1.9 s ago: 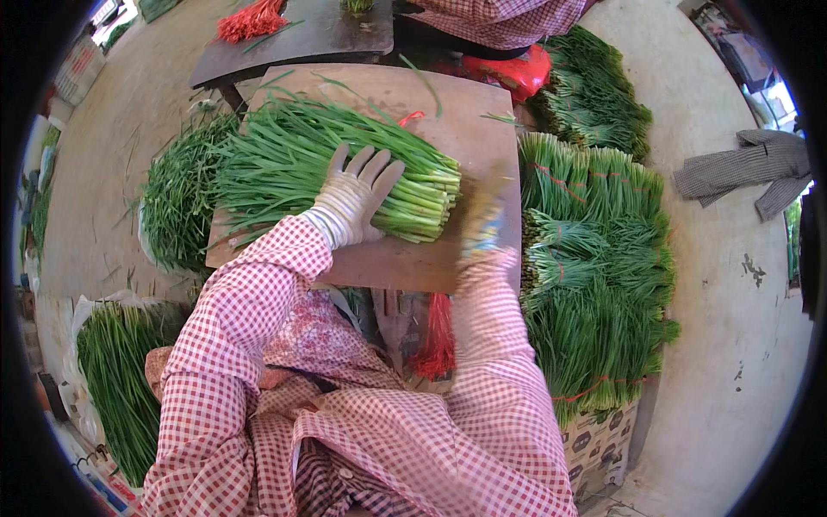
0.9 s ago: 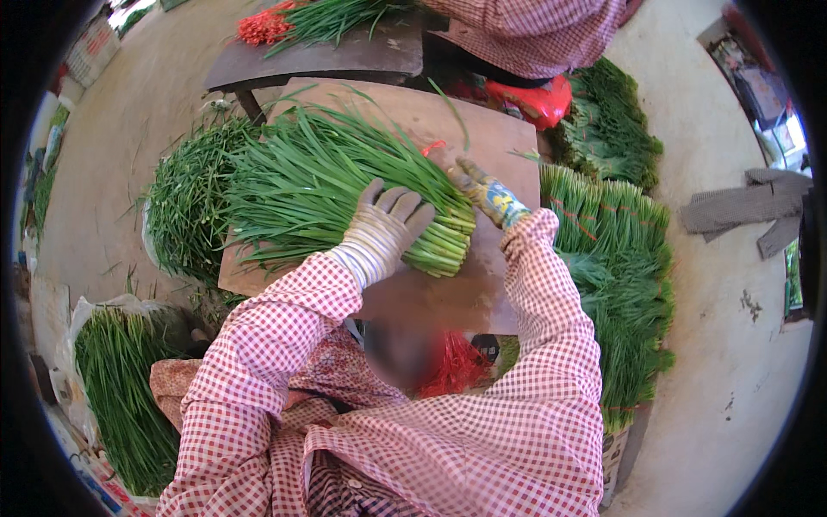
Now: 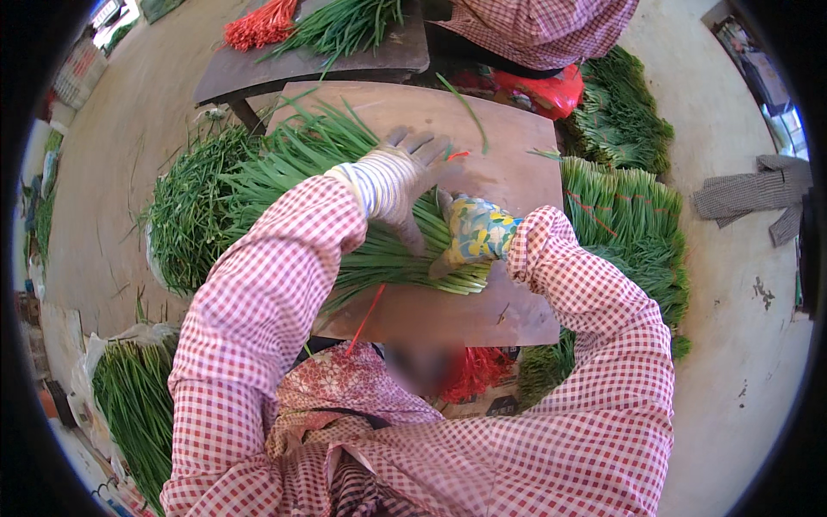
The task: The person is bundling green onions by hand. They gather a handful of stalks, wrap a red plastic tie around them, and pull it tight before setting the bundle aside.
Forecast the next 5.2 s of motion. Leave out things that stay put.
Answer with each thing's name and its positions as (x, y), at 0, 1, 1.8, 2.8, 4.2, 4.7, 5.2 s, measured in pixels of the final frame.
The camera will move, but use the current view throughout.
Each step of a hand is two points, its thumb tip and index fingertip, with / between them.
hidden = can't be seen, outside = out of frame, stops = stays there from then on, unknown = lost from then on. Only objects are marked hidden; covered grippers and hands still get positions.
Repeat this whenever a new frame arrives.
large bunch of green onions: (362, 213) (364, 215) (358, 214) (350, 215) (346, 220) stops
red plastic tie: (456, 156) (456, 156) (447, 175) (425, 220) (445, 218) (445, 221) (428, 243)
left hand: (412, 248)/(455, 168) (412, 272)/(429, 195) (417, 276)/(426, 194) (423, 268)/(433, 199) (430, 277)/(429, 200) (429, 279)/(428, 203) (432, 272)/(425, 201)
right hand: (443, 275)/(452, 210) (441, 274)/(443, 212) (467, 166)/(461, 158) (409, 332)/(402, 313) (477, 236)/(481, 210) (455, 219)/(450, 189) (430, 209)/(433, 207)

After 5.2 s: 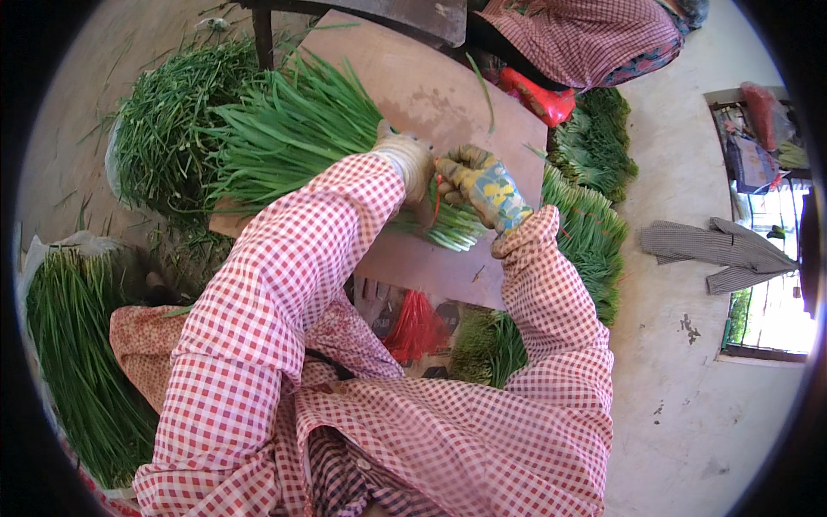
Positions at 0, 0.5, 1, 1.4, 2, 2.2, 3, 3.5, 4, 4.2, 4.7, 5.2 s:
large bunch of green onions: (346, 153) (349, 159) (350, 154) (347, 164) (367, 159) (390, 161) (396, 170) (445, 118) (410, 123) (418, 118) (323, 150) (315, 156)
red plastic tie: (437, 191) (437, 191) (438, 201) (438, 208) (437, 203) (457, 187) (391, 214) (421, 216) (405, 192) (400, 183) (388, 165) (386, 173)
left hand: (423, 222)/(425, 157) (429, 228)/(452, 166) (419, 221)/(444, 157) (406, 232)/(434, 180) (406, 236)/(428, 165) (414, 212)/(438, 150) (419, 276)/(373, 216) (415, 272)/(394, 164) (383, 195)/(397, 177) (393, 185)/(407, 169) (396, 248)/(391, 225) (363, 199)/(394, 129)
right hand: (440, 163)/(438, 163) (463, 206)/(461, 200) (456, 214)/(458, 221) (487, 232)/(476, 231) (436, 221)/(447, 153) (432, 214)/(428, 186) (422, 209)/(408, 214) (413, 241)/(443, 168) (375, 219)/(402, 157) (387, 201)/(407, 142) (400, 198)/(407, 145) (410, 205)/(423, 137)

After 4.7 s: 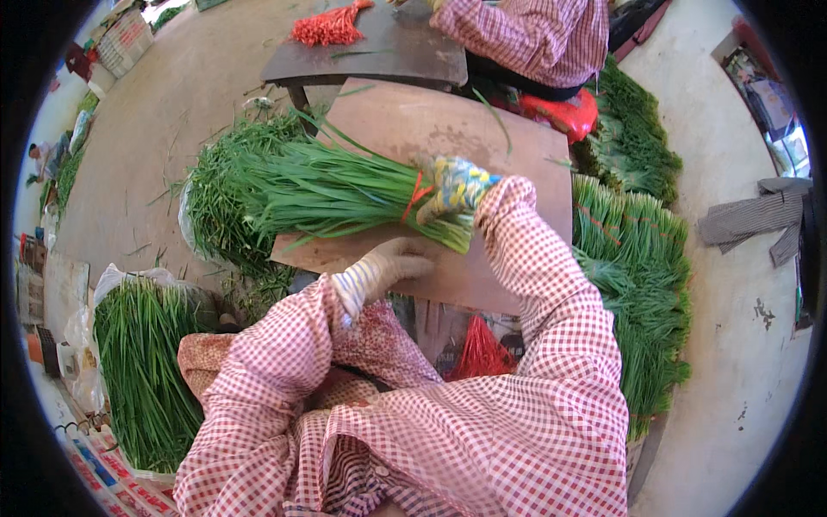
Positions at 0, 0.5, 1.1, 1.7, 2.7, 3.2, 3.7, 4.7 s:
large bunch of green onions: (359, 191) (356, 199) (365, 188) (378, 190) (404, 191) (361, 192) (392, 284) (633, 375)
red plastic tie: (416, 196) (418, 206) hidden hidden (458, 261) (409, 257) hidden hidden
left hand: (430, 265)/(429, 249) (402, 231)/(417, 165) (416, 223)/(443, 177) (431, 197)/(447, 168) (254, 229)/(255, 233) (262, 248)/(261, 246) (229, 270)/(240, 258) (216, 230)/(209, 229)
right hand: (429, 222)/(432, 178) (441, 229)/(443, 168) (451, 183)/(440, 198) (417, 292)/(415, 277) (426, 220)/(410, 153) (395, 211)/(384, 158) (450, 341)/(466, 288) (614, 427)/(651, 418)

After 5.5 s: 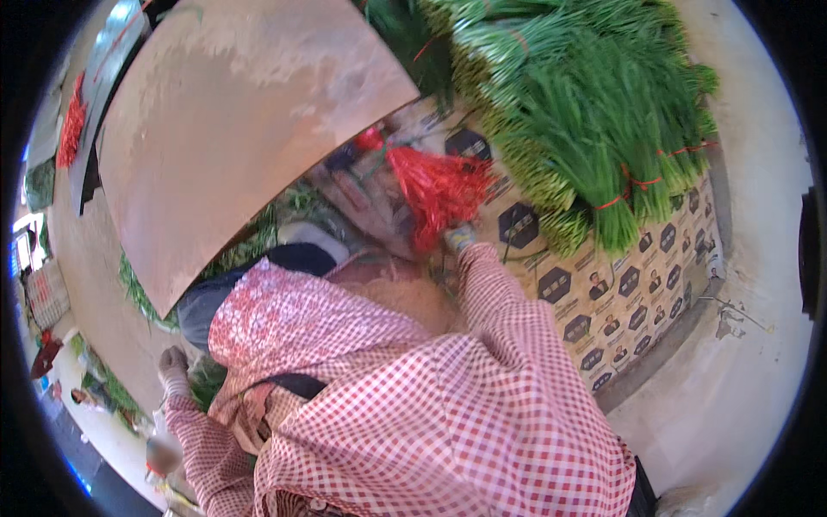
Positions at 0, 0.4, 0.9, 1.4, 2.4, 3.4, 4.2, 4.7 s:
red plastic tie: hidden hidden hidden (225, 140) (160, 205) stops
handful of green onions: hidden hidden hidden hidden hidden (225, 409) (219, 407) (202, 405)
left hand: (169, 343)/(177, 354) (191, 337)/(196, 340) (214, 304)/(219, 293) (227, 341)/(223, 335) (197, 399)/(187, 400) (225, 418)/(196, 433) (192, 406)/(170, 413) (189, 401)/(183, 405)
right hand: (448, 230)/(454, 222) (469, 247)/(475, 230) (368, 225)/(349, 211) (181, 92)/(169, 73) (215, 359)/(214, 343) (207, 381)/(202, 368) (197, 393)/(192, 381) (179, 401)/(182, 395)

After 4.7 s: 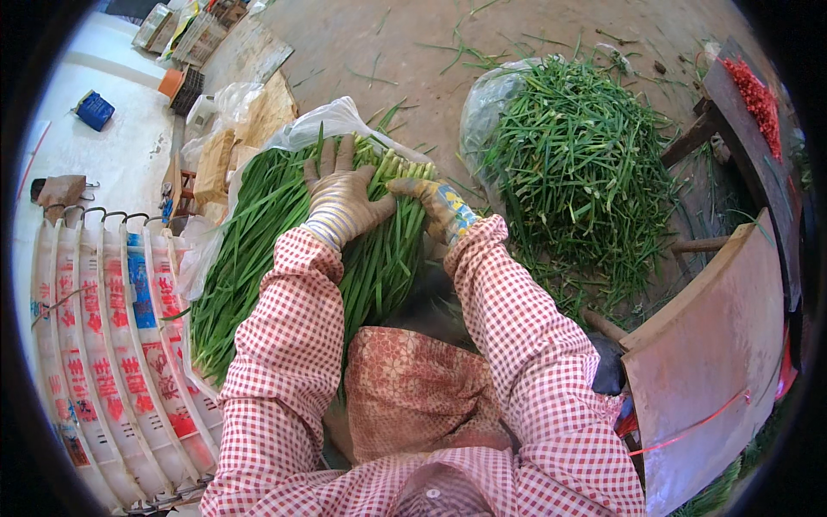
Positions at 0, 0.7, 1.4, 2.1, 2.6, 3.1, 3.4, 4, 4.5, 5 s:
handful of green onions: (388, 239) (388, 273) (383, 313) (538, 244) (543, 485) (492, 411) (726, 418) hidden (769, 277) hidden
left hand: (387, 205)/(368, 170) (396, 292)/(395, 244) (375, 215)/(380, 183) (376, 244)/(390, 217) (487, 333)/(602, 361) (418, 381)/(513, 362) (646, 442)/(713, 351) (752, 371)/(769, 313) (625, 336)/(597, 220) (571, 367)/(643, 316)
right hand: (392, 190)/(390, 176) (387, 270)/(405, 208) (429, 292)/(425, 243) (747, 240)/(747, 202) (617, 401)/(669, 401) outside (761, 386)/(765, 283) (735, 409)/(759, 330) (763, 285)/(724, 151) unknown

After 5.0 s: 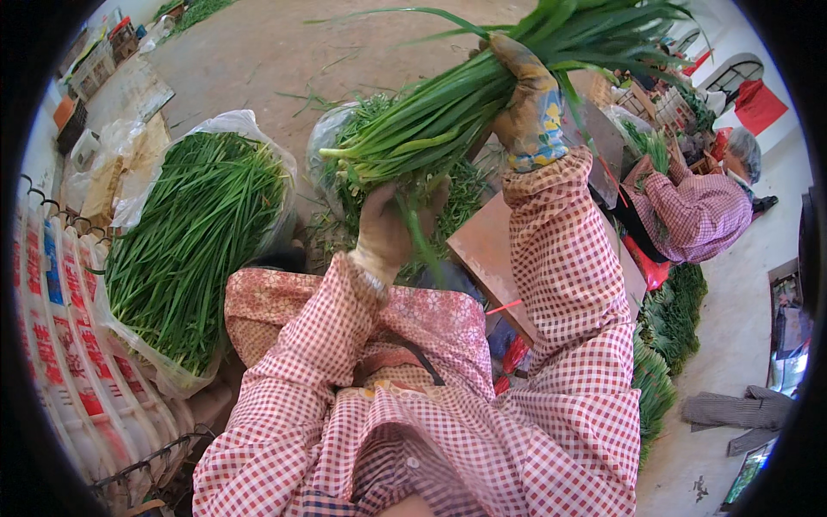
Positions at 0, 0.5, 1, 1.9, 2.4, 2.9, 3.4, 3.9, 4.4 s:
handful of green onions: (485, 90) (527, 96) (499, 108) (520, 71) (321, 247) (317, 325) (327, 335) (341, 333) (339, 329)
left hand: (390, 181)/(422, 159) (377, 213)/(380, 219) (430, 193)/(423, 159) (410, 210)/(425, 223) (314, 257)/(338, 254) (322, 372)/(335, 336) (338, 385)/(335, 344) (351, 384)/(344, 329) (354, 373)/(338, 323)
right hand: (480, 70)/(480, 47) (544, 59)/(534, 54) (479, 100)/(474, 89) (439, 120)/(442, 99) (336, 324)/(307, 310) (359, 311)/(368, 265) (393, 236)/(392, 231) (377, 234)/(378, 233) (352, 303)/(354, 308)

